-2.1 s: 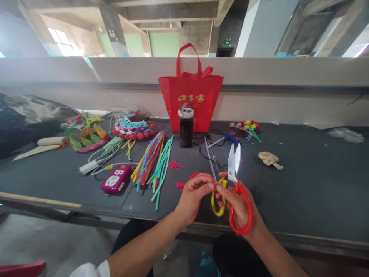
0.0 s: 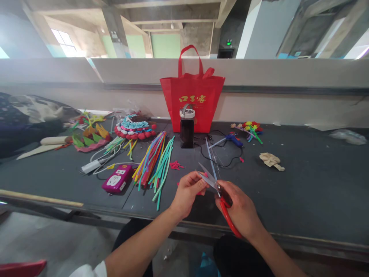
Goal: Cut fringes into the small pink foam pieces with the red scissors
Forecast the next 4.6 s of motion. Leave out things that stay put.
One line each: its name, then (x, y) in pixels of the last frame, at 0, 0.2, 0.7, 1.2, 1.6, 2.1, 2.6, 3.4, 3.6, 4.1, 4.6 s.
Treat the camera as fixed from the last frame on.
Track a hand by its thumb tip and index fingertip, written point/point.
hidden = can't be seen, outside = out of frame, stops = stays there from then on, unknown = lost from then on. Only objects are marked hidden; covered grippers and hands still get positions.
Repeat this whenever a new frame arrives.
red and yellow handled scissors: (220, 192) (219, 191) (226, 191) (221, 196) (234, 185) (239, 182) (246, 182) (245, 181) (245, 182) (245, 183) (239, 184)
small pink foam piece: (206, 176) (206, 176) (207, 178) (206, 180) (208, 180) (208, 184) (176, 164) hidden hidden hidden hidden
left hand: (209, 180)/(208, 181) (209, 179)/(208, 183) (208, 178)/(207, 181) (208, 181)/(208, 185) (210, 183)/(208, 187) (209, 185)/(206, 188) (173, 164)/(176, 163) (191, 177)/(194, 177) (191, 177)/(193, 179) (192, 178)/(197, 178) (200, 174)/(199, 174)
right hand: (220, 196)/(215, 184) (220, 196)/(215, 185) (219, 193)/(218, 185) (218, 198)/(214, 190) (221, 189)/(222, 178) (224, 186)/(227, 176) (229, 184)/(232, 175) (229, 184)/(232, 174) (228, 184)/(232, 175) (228, 185)/(231, 175) (225, 187)/(226, 178)

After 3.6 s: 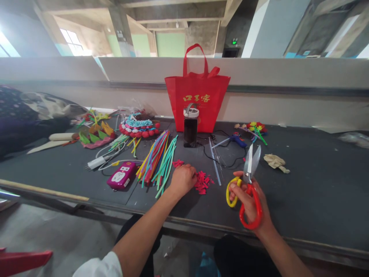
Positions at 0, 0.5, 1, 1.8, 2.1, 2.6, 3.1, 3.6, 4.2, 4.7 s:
red and yellow handled scissors: (249, 182) (248, 183) (243, 184) (220, 188) (221, 189) (222, 189) (240, 183) (241, 182) (231, 190) (222, 194)
small pink foam piece: hidden (198, 174) (202, 174) (206, 175) (207, 176) (207, 176) (219, 183) (221, 184) (218, 183) (208, 178)
left hand: (193, 176)/(195, 178) (195, 177)/(200, 177) (203, 173)/(202, 173) (210, 176)/(207, 177) (210, 177)/(207, 177) (211, 176)/(209, 175) (219, 184)/(219, 184) (222, 187)/(220, 184) (218, 183)/(218, 183) (212, 183)/(212, 179)
right hand: (232, 184)/(235, 175) (232, 185)/(235, 175) (228, 187)/(230, 178) (221, 193)/(218, 180) (222, 194)/(218, 181) (222, 192)/(219, 181) (224, 187)/(227, 174) (224, 187)/(230, 175) (223, 190)/(224, 178) (221, 199)/(216, 185)

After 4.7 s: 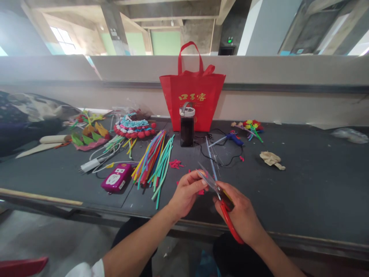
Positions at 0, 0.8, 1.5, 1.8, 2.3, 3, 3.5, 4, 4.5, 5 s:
red and yellow handled scissors: (219, 194) (219, 195) (219, 195) (220, 193) (229, 185) (231, 183) (219, 189) stops
small pink foam piece: (205, 178) (205, 179) (205, 178) (206, 177) (179, 163) hidden hidden hidden hidden hidden
left hand: (209, 183)/(208, 179) (209, 182)/(209, 182) (208, 181)/(208, 181) (207, 180)/(205, 179) (177, 163)/(180, 161) (187, 172)/(190, 175) (200, 169)/(200, 169) (212, 177)/(210, 175) (209, 177)/(208, 176) (209, 177)/(207, 176)
right hand: (218, 199)/(213, 185) (219, 199)/(213, 187) (217, 199)/(212, 188) (215, 196)/(213, 189) (220, 190)/(220, 182) (222, 187)/(222, 179) (219, 193)/(216, 177) (224, 192)/(218, 175) stops

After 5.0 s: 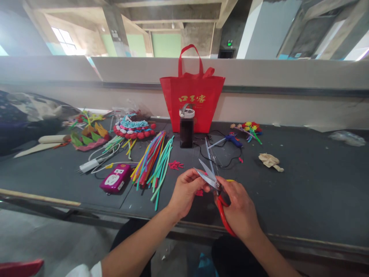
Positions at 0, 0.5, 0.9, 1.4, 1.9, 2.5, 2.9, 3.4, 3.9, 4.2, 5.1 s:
red and yellow handled scissors: (219, 189) (219, 190) (219, 191) (218, 191) (219, 191) (218, 191) (219, 191) (229, 185) (235, 183) (237, 183) (226, 189)
small pink foam piece: (205, 175) (205, 177) (205, 177) (205, 176) (205, 177) (204, 177) (205, 178) (208, 179) (215, 188) (217, 187) (208, 180)
left hand: (208, 178)/(206, 177) (207, 178)/(203, 179) (207, 178)/(204, 179) (207, 178)/(204, 178) (206, 178)/(204, 178) (207, 179)/(204, 179) (207, 179)/(204, 179) (209, 182)/(208, 181) (216, 190)/(216, 188) (217, 190)/(217, 188) (208, 179)/(208, 180)
right hand: (222, 195)/(216, 178) (222, 195)/(216, 180) (223, 196)/(216, 181) (222, 197)/(216, 180) (221, 196)/(215, 182) (221, 196)/(216, 181) (221, 196)/(216, 183) (217, 191)/(218, 178) (220, 190)/(221, 176) (219, 191)/(224, 175) (218, 191)/(219, 178)

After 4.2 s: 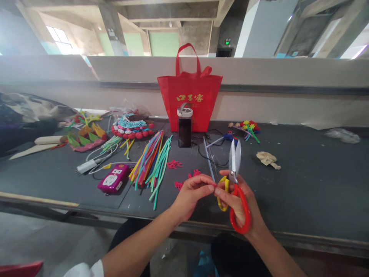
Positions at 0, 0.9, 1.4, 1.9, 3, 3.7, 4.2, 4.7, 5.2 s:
red and yellow handled scissors: (234, 182) (224, 188) (216, 189) (217, 189) (215, 189) (230, 181) (234, 181) (233, 182) (220, 189)
small pink foam piece: (214, 185) (206, 179) (202, 175) (202, 175) (202, 176) (208, 179) (214, 184) (214, 185) (205, 178)
left hand: (215, 188)/(215, 186) (206, 178)/(205, 178) (205, 177)/(204, 177) (206, 179)/(205, 179) (205, 178)/(203, 180) (209, 181)/(209, 180) (215, 186)/(214, 184) (216, 189)/(214, 186) (208, 180)/(206, 181)
right hand: (217, 189)/(222, 174) (216, 190)/(217, 177) (216, 193)/(212, 180) (219, 194)/(214, 181) (217, 194)/(213, 181) (217, 186)/(218, 174) (219, 186)/(223, 174) (218, 188)/(221, 176) (217, 194)/(214, 180)

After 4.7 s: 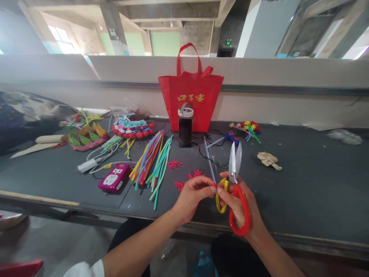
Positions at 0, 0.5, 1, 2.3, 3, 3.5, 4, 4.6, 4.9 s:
red and yellow handled scissors: (234, 182) (221, 190) (218, 191) (218, 192) (222, 190) (232, 183) (232, 184) (216, 191) (215, 194)
small pink foam piece: (215, 185) (206, 178) (201, 177) (200, 175) (204, 179) (214, 187) (213, 184) (200, 178) (198, 175)
left hand: (217, 190)/(215, 187) (209, 180)/(207, 181) (207, 180)/(205, 180) (207, 181)/(205, 182) (206, 180)/(204, 181) (215, 190)/(215, 189) (215, 187)/(213, 184) (205, 179)/(205, 182) (205, 181)/(205, 184)
right hand: (218, 189)/(222, 176) (217, 195)/(215, 181) (220, 197)/(214, 183) (220, 197)/(214, 185) (218, 193)/(217, 184) (218, 190)/(219, 176) (218, 186)/(221, 176) (221, 198)/(210, 181) (221, 200)/(211, 184)

